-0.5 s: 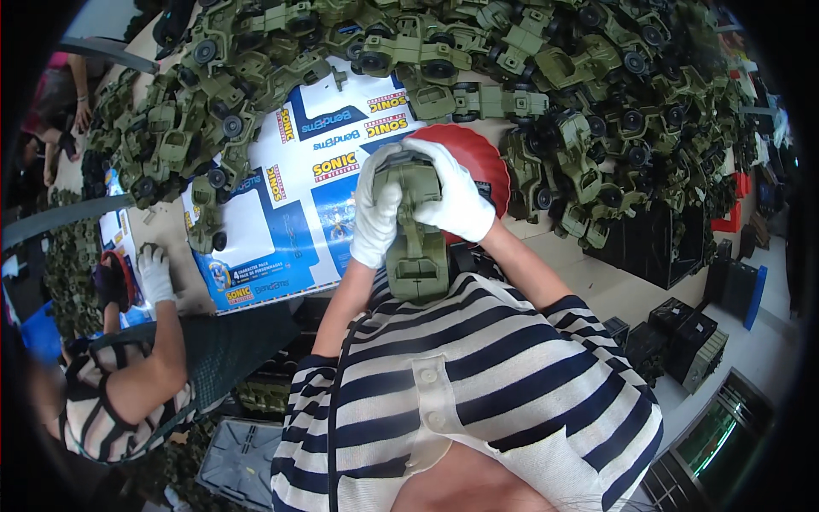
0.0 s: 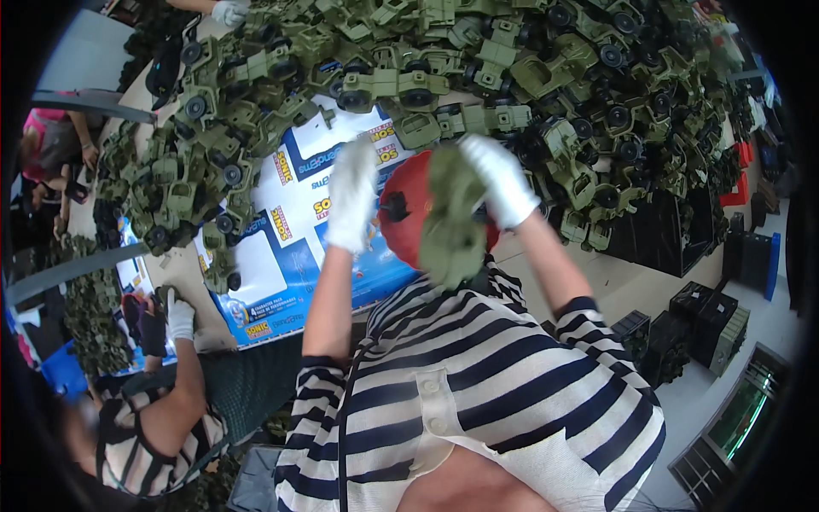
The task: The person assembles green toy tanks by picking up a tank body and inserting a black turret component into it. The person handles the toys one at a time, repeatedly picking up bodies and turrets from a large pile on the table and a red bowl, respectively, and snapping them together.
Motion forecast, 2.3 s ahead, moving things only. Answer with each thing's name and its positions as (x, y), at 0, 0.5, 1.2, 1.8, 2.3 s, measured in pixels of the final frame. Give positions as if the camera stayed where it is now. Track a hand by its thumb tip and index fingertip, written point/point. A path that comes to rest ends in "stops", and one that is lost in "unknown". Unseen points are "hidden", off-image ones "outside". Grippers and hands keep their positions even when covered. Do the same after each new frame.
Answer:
green toy vehicle body: (388, 86) (392, 88) (331, 241) (344, 246) (381, 271)
black turret piece: (395, 206) (395, 206) (424, 194) (431, 191) (390, 211)
left hand: (373, 150)/(368, 140) (373, 102)/(372, 75) (335, 245)/(345, 239) (360, 246)/(335, 203) (402, 267)/(386, 215)
right hand: (477, 161)/(471, 139) (576, 92)/(561, 80) (438, 196)/(425, 183) (435, 199)/(422, 185) (408, 211)/(387, 199)

